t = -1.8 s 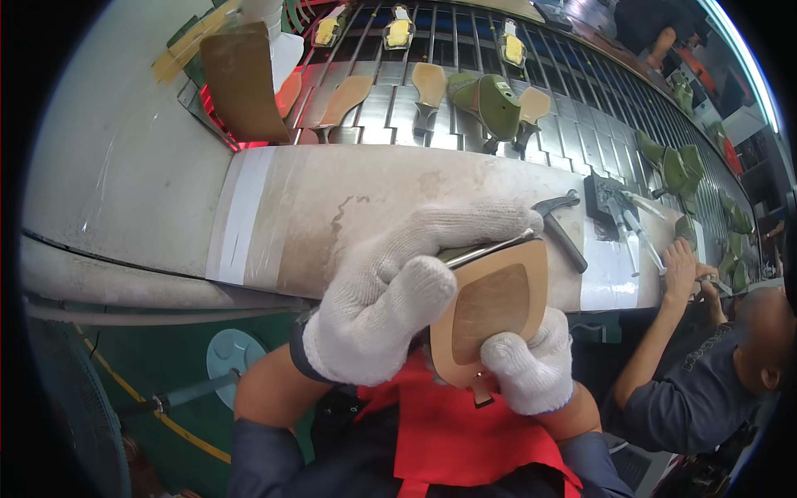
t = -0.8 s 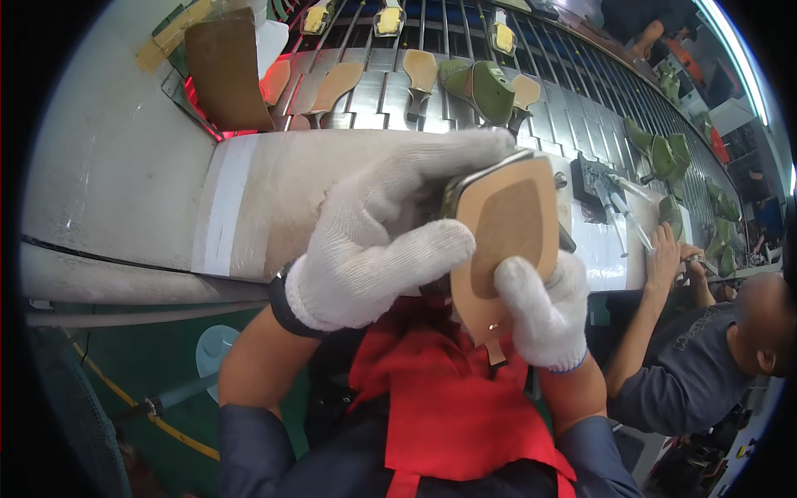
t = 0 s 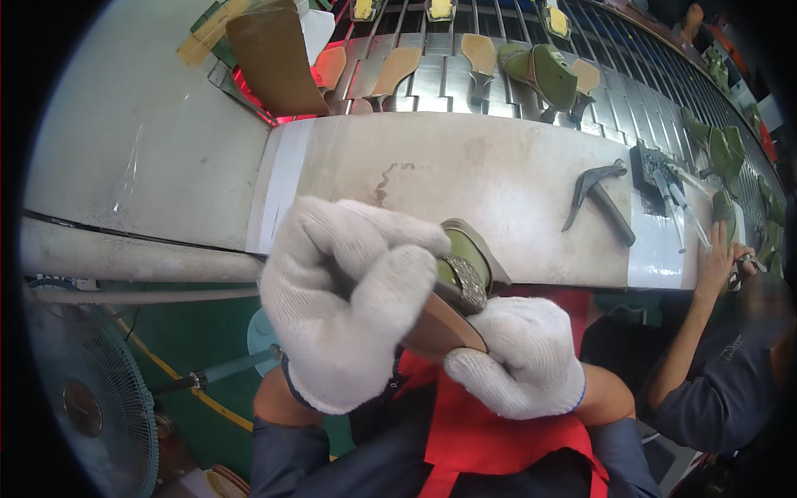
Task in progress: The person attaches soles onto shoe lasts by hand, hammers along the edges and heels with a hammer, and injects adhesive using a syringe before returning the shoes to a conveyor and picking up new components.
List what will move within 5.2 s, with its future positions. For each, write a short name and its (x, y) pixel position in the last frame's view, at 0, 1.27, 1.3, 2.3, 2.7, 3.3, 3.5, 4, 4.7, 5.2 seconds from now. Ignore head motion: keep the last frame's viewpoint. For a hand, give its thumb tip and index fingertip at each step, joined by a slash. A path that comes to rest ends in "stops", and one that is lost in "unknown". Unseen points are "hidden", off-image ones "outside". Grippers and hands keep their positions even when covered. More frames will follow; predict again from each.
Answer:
green and silver shoe upper on a last: (461, 264) (494, 240) (495, 236) (464, 245) (464, 237) (452, 215) (450, 213) (457, 222) (480, 223) (487, 227)
tan sole with silver heel: (438, 330) (523, 204) (517, 199) (500, 259) (491, 284) (469, 226) (467, 224) (491, 229) (517, 225) (522, 235)
left hand: (407, 255)/(384, 246) (383, 184)/(414, 172) (387, 179)/(414, 167) (471, 165)/(484, 164) (439, 138)/(481, 172) (430, 134)/(484, 178) (434, 140)/(483, 177) (477, 99)/(497, 129) (512, 122)/(514, 132) (520, 123)/(513, 131)
right hand: (445, 357)/(455, 331) (637, 207)/(601, 184) (621, 223)/(587, 199) (518, 281)/(523, 235) (515, 309)/(474, 317) (483, 238)/(444, 246) (480, 235)/(441, 244) (480, 144)/(492, 179) (500, 172)/(513, 158) (498, 182)/(505, 149)

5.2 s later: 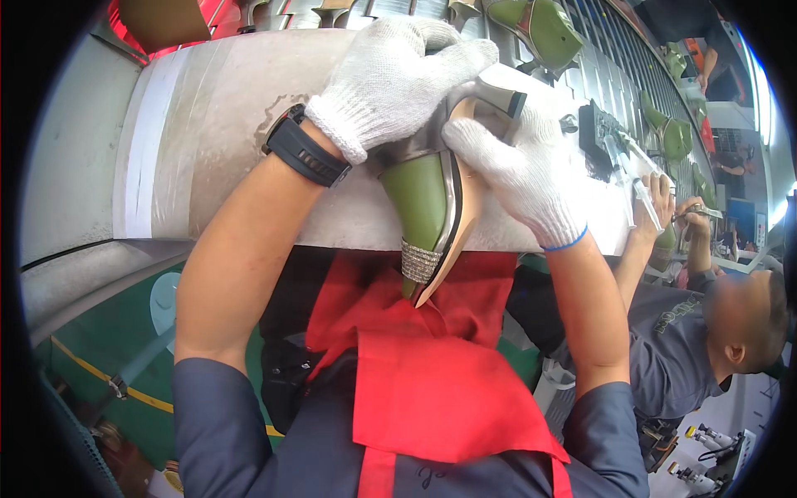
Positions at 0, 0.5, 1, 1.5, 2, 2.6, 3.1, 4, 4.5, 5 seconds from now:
green and silver shoe upper on a last: (421, 181) (411, 175) (374, 174) (360, 179) (375, 184) (393, 150) (407, 141) (431, 137) (433, 136) (440, 135)
tan sole with silver heel: (467, 193) (457, 186) (371, 216) (367, 230) (379, 266) (414, 193) (438, 170) (447, 162) (451, 158) (461, 135)
black cobbler's hammer: (569, 124) (569, 124) (569, 124) (569, 124) (569, 124) (569, 124) (551, 168) (495, 239) (526, 212) (570, 147)
left hand: (487, 56)/(467, 64) (409, 95)/(388, 37) (373, 250)/(332, 162) (380, 259)/(351, 188) (393, 276)/(367, 203) (406, 248)/(365, 171) (388, 190)/(381, 122) (408, 199)/(435, 88) (419, 202)/(443, 85) (431, 162)/(463, 62)
right hand: (446, 124)/(456, 84) (408, 128)/(425, 84) (389, 215)/(380, 125) (380, 235)/(374, 143) (411, 229)/(378, 152) (512, 142)/(543, 97) (532, 161)/(534, 122) (420, 244)/(443, 199) (446, 236)/(448, 197) (517, 169)/(472, 146)

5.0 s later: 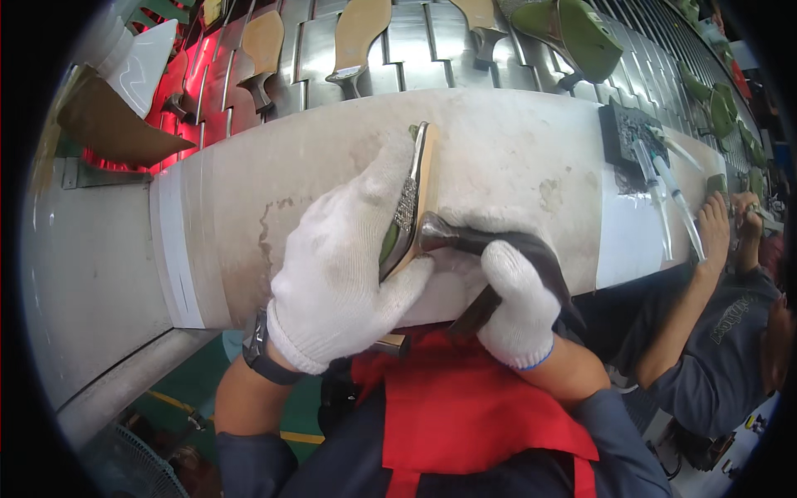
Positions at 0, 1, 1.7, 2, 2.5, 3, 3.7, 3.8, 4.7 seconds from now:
green and silver shoe upper on a last: (397, 227) (406, 212) (384, 233) (378, 232) (384, 228) (394, 217) (297, 274) (192, 326) (365, 432)
tan sole with silver heel: (422, 218) (420, 217) (408, 237) (395, 270) (393, 274) (420, 229) (338, 229) (269, 322) (457, 465)
black cobbler's hammer: (511, 253) (519, 91) (445, 364) (443, 364) (440, 381) (549, 247) (539, 190) (537, 215) outside
left hand: (403, 250)/(399, 133) (410, 248)/(398, 128) (410, 270)/(379, 146) (346, 240)/(356, 186) (354, 244)/(361, 191) (416, 240)/(377, 138) (368, 294)/(222, 134) (367, 367)/(138, 98) (473, 415)/(483, 451)
right hand: (489, 246)/(448, 215) (473, 111)/(451, 89) (400, 326)/(390, 303) (410, 325)/(390, 308) (411, 362)/(386, 336) (506, 243)/(463, 189) (491, 161)/(476, 149) (486, 187)/(469, 183) outside

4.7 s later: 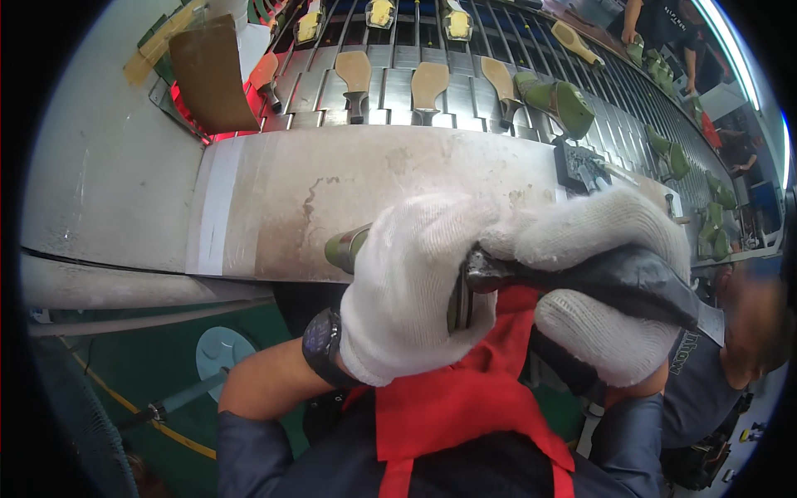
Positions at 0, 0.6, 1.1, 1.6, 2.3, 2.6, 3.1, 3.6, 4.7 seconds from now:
green and silver shoe upper on a last: (405, 268) (366, 208) (369, 212) (371, 222) (378, 222) (383, 230) (379, 226) (373, 221) (382, 204)
tan sole with silver heel: (471, 305) (409, 218) (409, 219) (408, 221) (407, 211) (414, 215) (404, 206) (412, 220) (420, 211)
black cobbler's hammer: (598, 276) (484, 282) (497, 307) (474, 271) (476, 195) (445, 174) (447, 172) (426, 136) (492, 245)
left hand: (476, 280)/(492, 212) (428, 271)/(390, 225) (417, 274)/(397, 239) (407, 275)/(398, 263) (420, 274)/(410, 256) (425, 278)/(419, 263) (419, 269)/(414, 266) (418, 271)/(411, 257) (451, 267)/(424, 223)
right hand: (516, 340)/(523, 241) (458, 282)/(450, 266) (459, 336)/(457, 291) (441, 303)/(437, 265) (448, 229)/(449, 223) (429, 204)/(426, 192) (424, 208)/(411, 192) (403, 173)/(393, 164) (462, 267)/(447, 236)

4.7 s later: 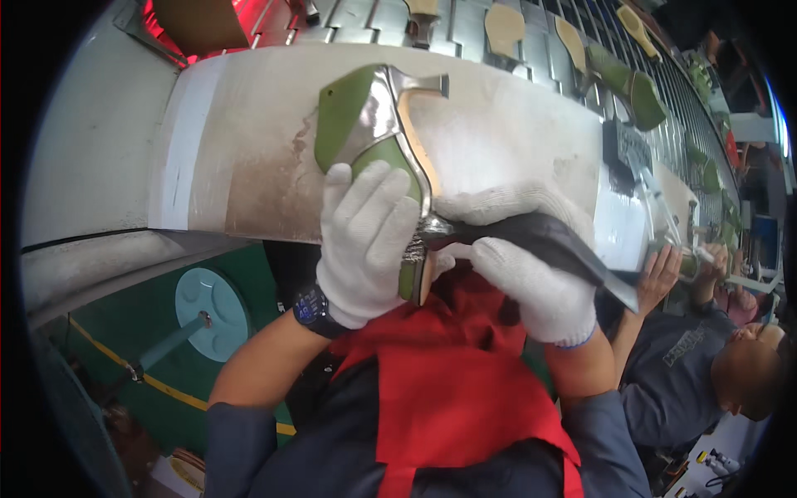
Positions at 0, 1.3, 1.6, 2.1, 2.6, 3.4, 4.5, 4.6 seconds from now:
green and silver shoe upper on a last: (374, 149) (367, 139) (312, 90) outside outside stops
tan sole with silver heel: (425, 164) (419, 162) (320, 133) outside hidden hidden hidden hidden
black cobbler's hammer: (529, 239) (513, 183) (536, 179) stops
tan sole with silver heel: (573, 47) (573, 47) (573, 47) (573, 47) (582, 83) outside (354, 178) (365, 164)
green and silver shoe upper on a last: hidden outside outside outside outside outside (257, 216) (232, 195)
left hand: (456, 243)/(429, 184) (415, 241)/(356, 182) (202, 155)/(256, 114) (373, 211)/(361, 168) (371, 205)/(360, 174) (350, 232)/(338, 204) (306, 193)/(266, 151) (289, 178)/(247, 135)
right hand: (476, 255)/(461, 208) (522, 154)/(502, 119) (469, 244)/(494, 155) outside (550, 33)/(563, 36) outside (373, 184)/(342, 227) (381, 150)/(342, 195)

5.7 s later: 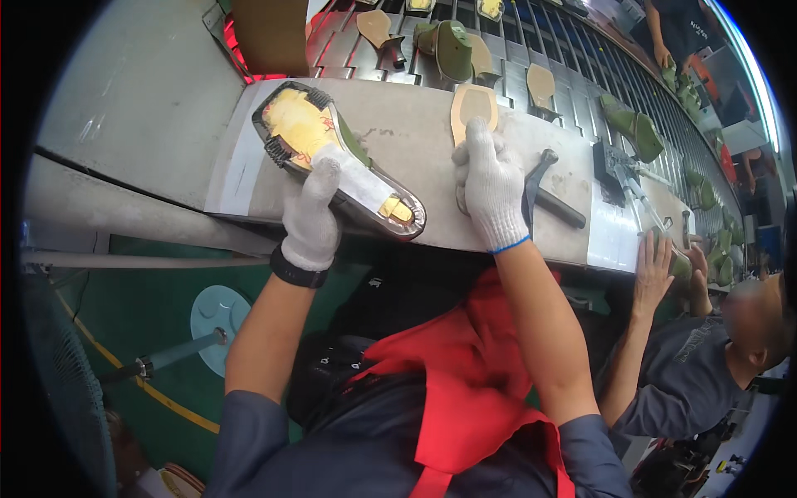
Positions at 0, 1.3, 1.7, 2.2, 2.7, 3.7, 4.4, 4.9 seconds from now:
tan sole with silver heel: (473, 131) (518, 275) (448, 221) (442, 224) (445, 245) (494, 145) (460, 192) (371, 271)
green and silver shoe upper on a last: (336, 159) (383, 165) (423, 179) (430, 204) (433, 218) (455, 195) (439, 182) (408, 244)
left hand: (326, 156)/(339, 136) (379, 65)/(404, 31) (445, 134)/(462, 71) (470, 290)/(475, 113) (456, 164)/(473, 119) (451, 40)/(496, 45) (405, 141)/(436, 89) (314, 189)/(317, 166)
right hand: (475, 117)/(456, 151) (505, 278)/(478, 266) (436, 236)/(402, 229) (424, 256)/(400, 254) (422, 262)/(404, 278) (498, 138)/(468, 139) (477, 204)/(450, 203) (379, 297)/(395, 294)

